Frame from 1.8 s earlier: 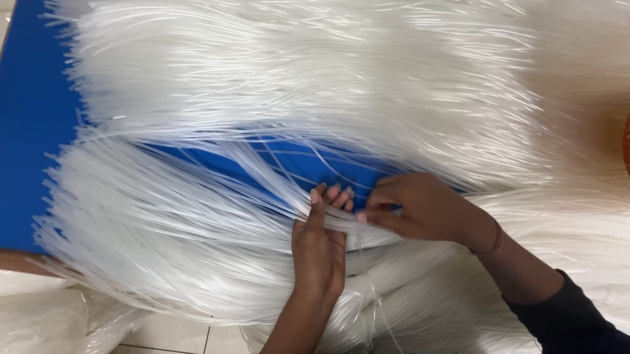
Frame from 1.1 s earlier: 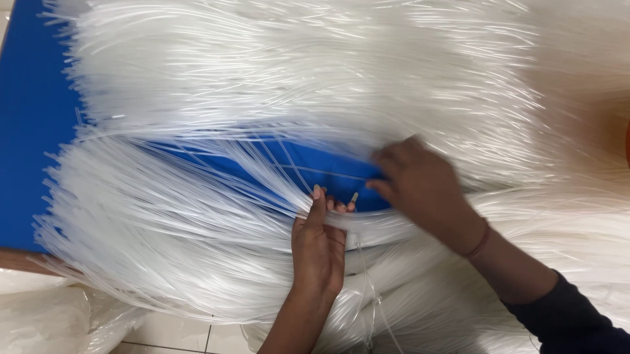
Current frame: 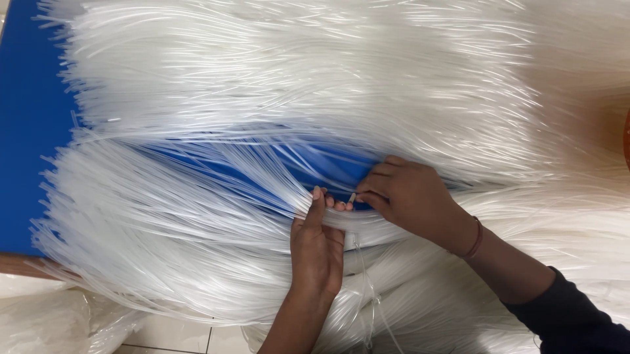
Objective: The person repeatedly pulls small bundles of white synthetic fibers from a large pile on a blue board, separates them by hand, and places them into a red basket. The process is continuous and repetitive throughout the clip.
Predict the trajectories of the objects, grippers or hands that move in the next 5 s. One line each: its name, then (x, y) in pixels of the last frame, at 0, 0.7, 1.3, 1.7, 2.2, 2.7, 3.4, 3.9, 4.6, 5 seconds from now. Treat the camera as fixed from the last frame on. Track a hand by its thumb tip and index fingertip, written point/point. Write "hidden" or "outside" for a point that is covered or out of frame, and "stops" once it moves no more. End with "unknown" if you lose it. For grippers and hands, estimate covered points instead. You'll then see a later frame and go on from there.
left hand: (318, 188)/(326, 197) (314, 189)/(325, 185) (319, 189)/(325, 194) (320, 187)/(329, 195) (320, 190)/(327, 186) (320, 187)/(331, 184) (318, 188)/(326, 190) (319, 189)/(325, 195) (321, 189)/(326, 193) (322, 188)/(326, 198)
right hand: (360, 199)/(363, 193) (378, 179)/(371, 177) (361, 193)/(359, 190) (361, 197)/(363, 170) (372, 168)/(378, 150) (365, 197)/(366, 194) (372, 167)/(376, 163) (369, 182)/(366, 178) (380, 159)/(377, 157) (364, 200)/(365, 196)

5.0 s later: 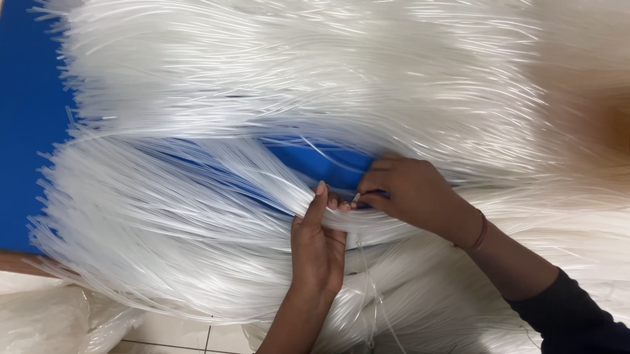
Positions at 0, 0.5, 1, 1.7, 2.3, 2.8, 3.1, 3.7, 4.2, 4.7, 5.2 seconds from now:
left hand: (321, 187)/(325, 196) (320, 187)/(327, 199) (316, 188)/(327, 180) (318, 187)/(324, 178) (316, 187)/(325, 179) (319, 186)/(326, 185) (320, 186)/(325, 181) (321, 186)/(330, 187) (323, 188)/(332, 192) (324, 188)/(326, 191) (326, 185)/(326, 185)
right hand: (364, 198)/(364, 194) (364, 204)/(366, 190) (365, 202)/(368, 198) (363, 199)/(367, 196) (360, 217)/(362, 210) (363, 177)/(367, 172) (363, 189)/(367, 184) (377, 165)/(377, 165) (357, 193)/(366, 166) (365, 174)/(364, 168) (359, 192)/(362, 188)

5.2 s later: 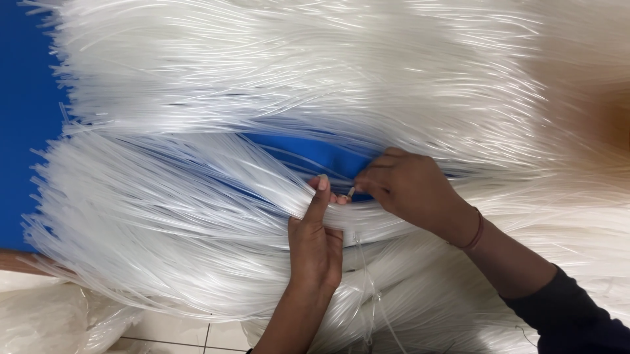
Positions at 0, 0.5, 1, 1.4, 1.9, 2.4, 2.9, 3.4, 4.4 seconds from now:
thick bundle of white fibers: (333, 215) (332, 215) (332, 215) (332, 214) (332, 212) (317, 207) (300, 219) (204, 220) (236, 258)
left hand: (325, 182)/(325, 182) (323, 185)/(321, 187) (323, 184)/(323, 187) (321, 184)/(323, 181) (320, 181)/(322, 176) (334, 198)/(340, 213) (358, 220)/(340, 191) (178, 99)/(119, 120) (267, 176)/(240, 149)
right hand: (358, 189)/(360, 185) (359, 197)/(363, 191) (358, 197)/(360, 176) (358, 208)/(365, 204) (358, 204)/(356, 199) (289, 206)/(295, 208) (124, 131)/(134, 119) (141, 224)/(110, 147) (123, 304)/outside

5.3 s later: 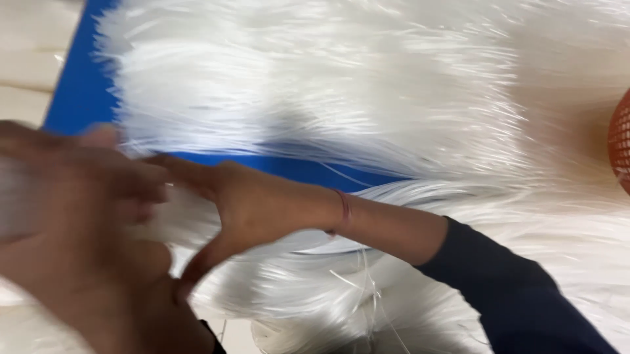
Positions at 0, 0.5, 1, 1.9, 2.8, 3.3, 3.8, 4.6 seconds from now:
thick bundle of white fibers: (266, 221) (338, 190) (328, 192) (351, 185) (372, 203) (369, 199) (370, 198) (384, 169)
right hand: (202, 289)/(154, 163) (387, 211)/(382, 189) (381, 210)/(379, 192) (383, 193)/(383, 171) outside unknown

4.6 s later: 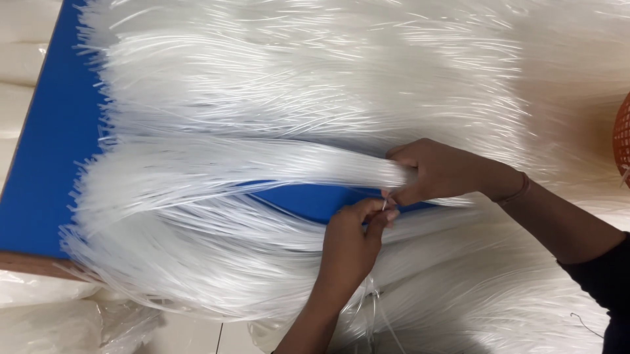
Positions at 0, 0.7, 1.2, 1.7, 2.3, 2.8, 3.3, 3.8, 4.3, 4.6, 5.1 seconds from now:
thick bundle of white fibers: (379, 172) (371, 201) (364, 207) (367, 193) (360, 198) (368, 202) (362, 201) (363, 193) (359, 194) stops
single white tying strand: (385, 204) (383, 212) (362, 224) (377, 176) (358, 191) (367, 200) (367, 206) (371, 192) (358, 188) (363, 191) (357, 197)
left hand: (390, 213)/(387, 209) (374, 194)/(367, 225) (356, 178)/(349, 192) (375, 196)/(379, 202) (357, 193)/(354, 191) (360, 204)/(367, 204) (367, 241)/(366, 240) (371, 198)/(371, 182) (361, 192)/(360, 189) (360, 192)/(354, 192) (353, 189)/(356, 191)
right hand: (389, 205)/(412, 186) (377, 227)/(375, 221) (368, 282)/(368, 261) (375, 174)/(370, 170) (363, 194)/(364, 177) (384, 210)/(365, 191) (361, 172)/(362, 169) (371, 183)/(370, 180) (369, 194)/(358, 181) (364, 192)/(361, 187) (369, 198)/(360, 184)

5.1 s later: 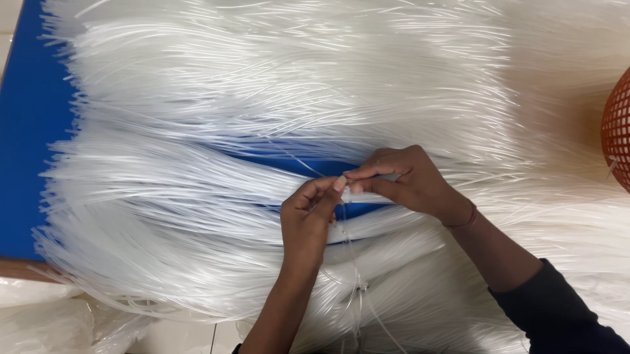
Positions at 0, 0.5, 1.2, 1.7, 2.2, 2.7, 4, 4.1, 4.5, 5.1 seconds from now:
thick bundle of white fibers: (348, 191) (343, 204) (351, 245) (356, 239) stops
single white tying strand: (345, 191) (345, 212) (369, 239) stops
thin bundle of white fibers: hidden hidden (331, 192) (324, 205) stops
left hand: (341, 182)/(345, 184) (344, 250)/(341, 246) (384, 283)/(316, 244) (303, 185)/(320, 180) (304, 184)/(320, 178) stops
right hand: (358, 192)/(348, 177) (353, 184)/(352, 184) (350, 199)/(357, 197) (354, 197)/(359, 189) (359, 198)/(356, 199) (356, 196)/(361, 196) (360, 174)/(359, 172) (357, 183)/(360, 180) (366, 169)/(364, 171) (375, 165)/(370, 165)

